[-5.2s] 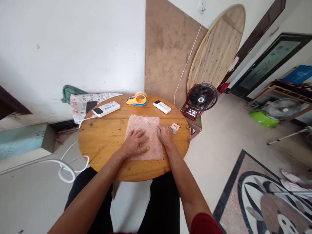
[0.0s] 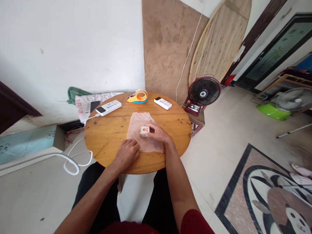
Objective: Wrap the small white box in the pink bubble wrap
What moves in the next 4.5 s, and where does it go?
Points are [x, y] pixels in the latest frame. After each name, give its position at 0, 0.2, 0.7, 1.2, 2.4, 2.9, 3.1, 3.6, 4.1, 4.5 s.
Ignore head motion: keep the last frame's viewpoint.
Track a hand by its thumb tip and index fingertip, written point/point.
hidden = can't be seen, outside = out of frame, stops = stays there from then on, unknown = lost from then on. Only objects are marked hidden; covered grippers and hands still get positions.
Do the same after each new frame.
pink bubble wrap: [144, 133] [145, 133] [145, 126] [144, 125] [143, 126] [142, 126] [141, 126] [141, 126] [143, 125] [147, 125]
left hand: [137, 149]/[137, 152] [135, 144]/[137, 147] [139, 128]/[138, 130] [141, 128]/[137, 130] [140, 127]/[137, 129] [138, 128]/[133, 128] [134, 130]/[130, 133] [135, 131]/[126, 128] [138, 127]/[135, 130] [144, 129]/[144, 131]

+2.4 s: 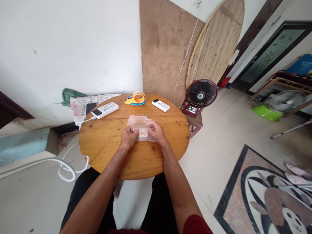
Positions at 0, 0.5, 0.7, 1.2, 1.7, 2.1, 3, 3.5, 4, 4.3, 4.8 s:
pink bubble wrap: [141, 129] [139, 129] [139, 129] [139, 129] [141, 128] [144, 128] [147, 128] [147, 129] [146, 127] [142, 126] [142, 126]
left hand: [138, 130]/[135, 132] [135, 131]/[131, 131] [131, 133]/[127, 136] [132, 134]/[124, 131] [136, 130]/[133, 133] [142, 132]/[141, 134] [142, 135]/[145, 133] [142, 135]/[145, 133] [142, 135]/[146, 134] [143, 135]/[146, 134] [142, 136]/[143, 130]
right hand: [148, 130]/[147, 127] [141, 134]/[142, 132] [141, 134]/[140, 132] [141, 134]/[140, 131] [141, 134]/[139, 131] [144, 133]/[142, 131] [152, 130]/[152, 128] [155, 134]/[156, 136] [153, 132]/[154, 130] [149, 129]/[150, 123] [148, 134]/[146, 126]

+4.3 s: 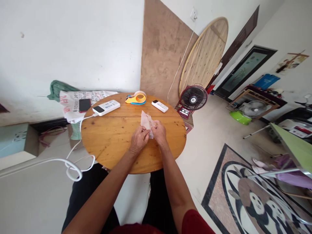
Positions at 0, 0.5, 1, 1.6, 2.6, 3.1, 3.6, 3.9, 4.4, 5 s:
left hand: [148, 133]/[151, 132] [147, 134]/[148, 129] [149, 132]/[148, 132] [148, 133]/[148, 133] [148, 133]/[149, 133] [149, 132]/[149, 133] [148, 132]/[149, 132] [149, 132]/[149, 133] [148, 133]/[150, 130] [147, 132]/[145, 125]
right hand: [153, 128]/[153, 122] [153, 132]/[151, 124] [150, 134]/[150, 125] [154, 126]/[152, 125] [151, 121]/[150, 123] [153, 124]/[152, 125] [150, 126]/[149, 129] [153, 121]/[153, 123] [146, 119]/[147, 118] [151, 129]/[152, 130]

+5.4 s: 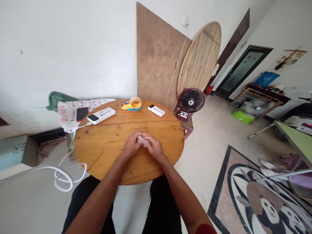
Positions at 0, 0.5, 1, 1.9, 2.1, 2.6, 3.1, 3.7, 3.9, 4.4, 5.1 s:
pink bubble wrap: [143, 140] [141, 143] [144, 134] [142, 136] stops
left hand: [140, 141]/[143, 136] [139, 145]/[143, 138] [142, 136]/[143, 131] [140, 133]/[141, 131] [141, 131]/[142, 133] [142, 132]/[140, 129] stops
right hand: [147, 142]/[142, 140] [146, 145]/[140, 141] [147, 134]/[144, 133] [143, 139]/[141, 133] [142, 137]/[142, 135] [142, 134]/[143, 137] [142, 133]/[142, 135] [144, 130]/[143, 135] [143, 132]/[142, 137] [142, 133]/[139, 134] [142, 135]/[140, 136]

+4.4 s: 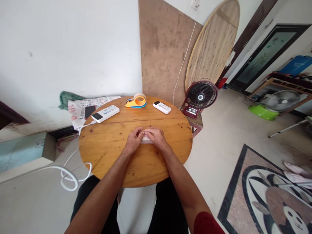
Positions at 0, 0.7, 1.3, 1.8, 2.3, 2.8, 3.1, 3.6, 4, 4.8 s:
left hand: [145, 132]/[144, 130] [144, 132]/[144, 129] [144, 132]/[143, 129] [144, 133]/[142, 128] [143, 133]/[142, 129] [138, 132]/[137, 129] [139, 132]/[138, 129] [141, 133]/[139, 129] [142, 133]/[140, 128] [144, 133]/[143, 130]
right hand: [145, 132]/[142, 134] [146, 135]/[143, 135] [146, 138]/[144, 136] [151, 130]/[148, 128] [151, 131]/[148, 130] [153, 130]/[150, 128] [151, 132]/[148, 126] [150, 129]/[150, 124] [145, 127]/[145, 122] [148, 132]/[145, 129]

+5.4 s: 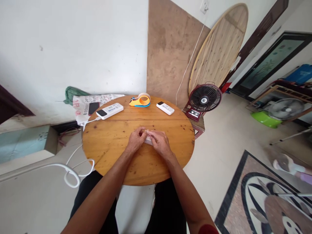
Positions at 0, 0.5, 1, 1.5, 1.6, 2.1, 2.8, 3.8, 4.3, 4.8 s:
right hand: [152, 137]/[146, 133] [156, 136]/[151, 131] [155, 137]/[150, 130] [157, 136]/[153, 129] [157, 136]/[153, 128] [154, 136]/[151, 130] [151, 134]/[148, 132] [153, 131]/[149, 128] [152, 130]/[150, 127] [155, 129]/[153, 127]

